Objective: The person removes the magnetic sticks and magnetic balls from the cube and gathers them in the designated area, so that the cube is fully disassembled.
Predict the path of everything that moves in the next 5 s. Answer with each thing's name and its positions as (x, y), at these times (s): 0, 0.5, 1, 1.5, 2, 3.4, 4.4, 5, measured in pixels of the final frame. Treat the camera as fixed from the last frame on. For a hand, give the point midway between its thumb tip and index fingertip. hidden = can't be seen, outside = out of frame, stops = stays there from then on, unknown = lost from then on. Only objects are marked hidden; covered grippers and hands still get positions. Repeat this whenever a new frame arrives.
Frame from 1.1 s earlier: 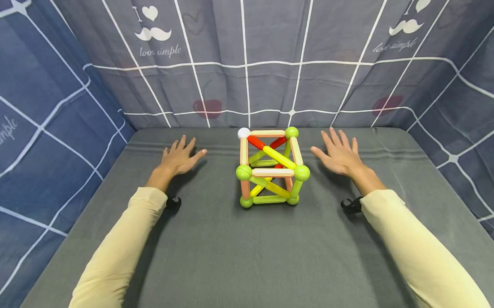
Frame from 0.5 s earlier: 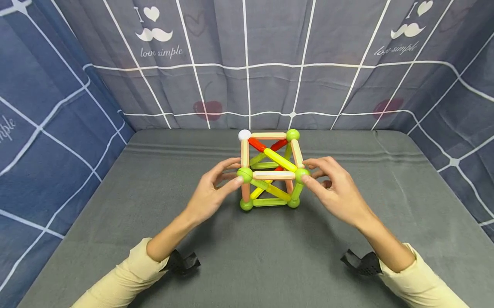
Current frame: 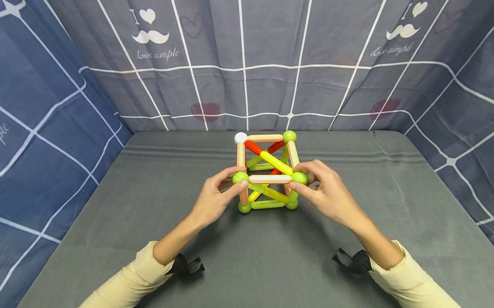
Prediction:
green magnetic ball: (299, 179) (300, 180) (298, 180) (306, 173) (310, 170) (311, 164) hidden hidden
right hand: (290, 180) (291, 179) (291, 179) (300, 171) (305, 166) (311, 156) (286, 153) (291, 152)

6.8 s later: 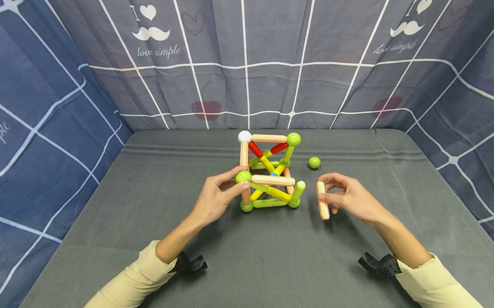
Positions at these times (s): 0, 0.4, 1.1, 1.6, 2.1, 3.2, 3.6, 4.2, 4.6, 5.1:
long peach magnetic stick: (323, 200) (324, 215) (327, 217) (326, 217) (324, 222) stops
long green magnetic stick: (298, 192) (298, 192) (298, 192) (298, 192) (298, 191) (298, 185) (300, 185) (306, 190) (311, 193) (327, 202)
right hand: (317, 191) (318, 205) (320, 208) (319, 203) (294, 196) (293, 192) (294, 191) (300, 188) (305, 185) (320, 193)

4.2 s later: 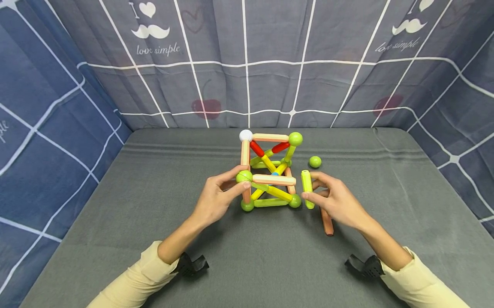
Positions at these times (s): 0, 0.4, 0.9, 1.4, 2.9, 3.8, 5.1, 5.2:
long green magnetic stick: (307, 189) (312, 193) (328, 201) (338, 214) (333, 224) stops
long peach magnetic stick: (275, 180) (275, 180) (275, 180) (275, 180) (274, 178) (273, 177) (290, 189) (293, 193)
right hand: (301, 187) (306, 185) (321, 192) (331, 206) (285, 182) (280, 180) (287, 190) (289, 192)

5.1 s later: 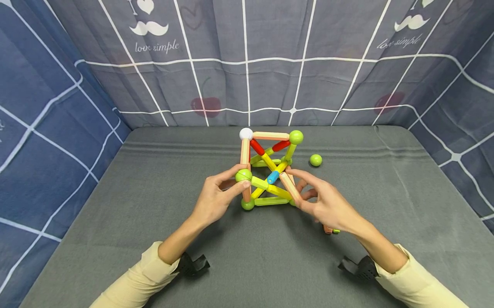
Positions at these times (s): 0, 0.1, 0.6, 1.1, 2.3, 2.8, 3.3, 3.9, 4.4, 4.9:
long peach magnetic stick: (291, 188) (294, 192) (306, 200) (341, 207) (342, 215) stops
right hand: (288, 189) (290, 191) (300, 196) (337, 201) (338, 209) (340, 203) (310, 190) (271, 178) stops

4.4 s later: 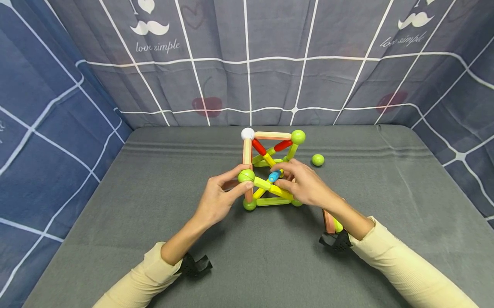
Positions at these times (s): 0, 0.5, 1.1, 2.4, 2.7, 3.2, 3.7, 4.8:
short blue magnetic stick: (274, 177) (278, 176) (292, 174) (323, 180) (322, 181) (321, 181) hidden hidden
right hand: (272, 179) (274, 179) (289, 180) (320, 177) (319, 178) (320, 177) (300, 170) (282, 175)

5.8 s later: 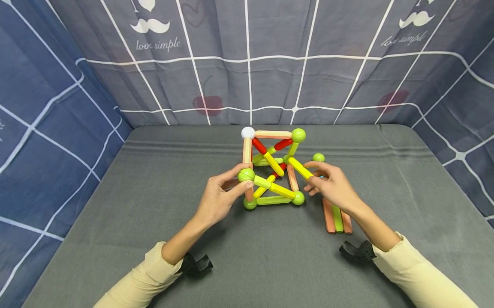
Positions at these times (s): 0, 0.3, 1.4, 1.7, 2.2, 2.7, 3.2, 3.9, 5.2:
long yellow magnetic stick: (302, 169) (308, 174) (342, 190) (351, 199) (355, 213) (355, 214) (360, 219) stops
right hand: (305, 172) (313, 173) (339, 196) (349, 205) (349, 223) (350, 223) (353, 221) (311, 200) (254, 178)

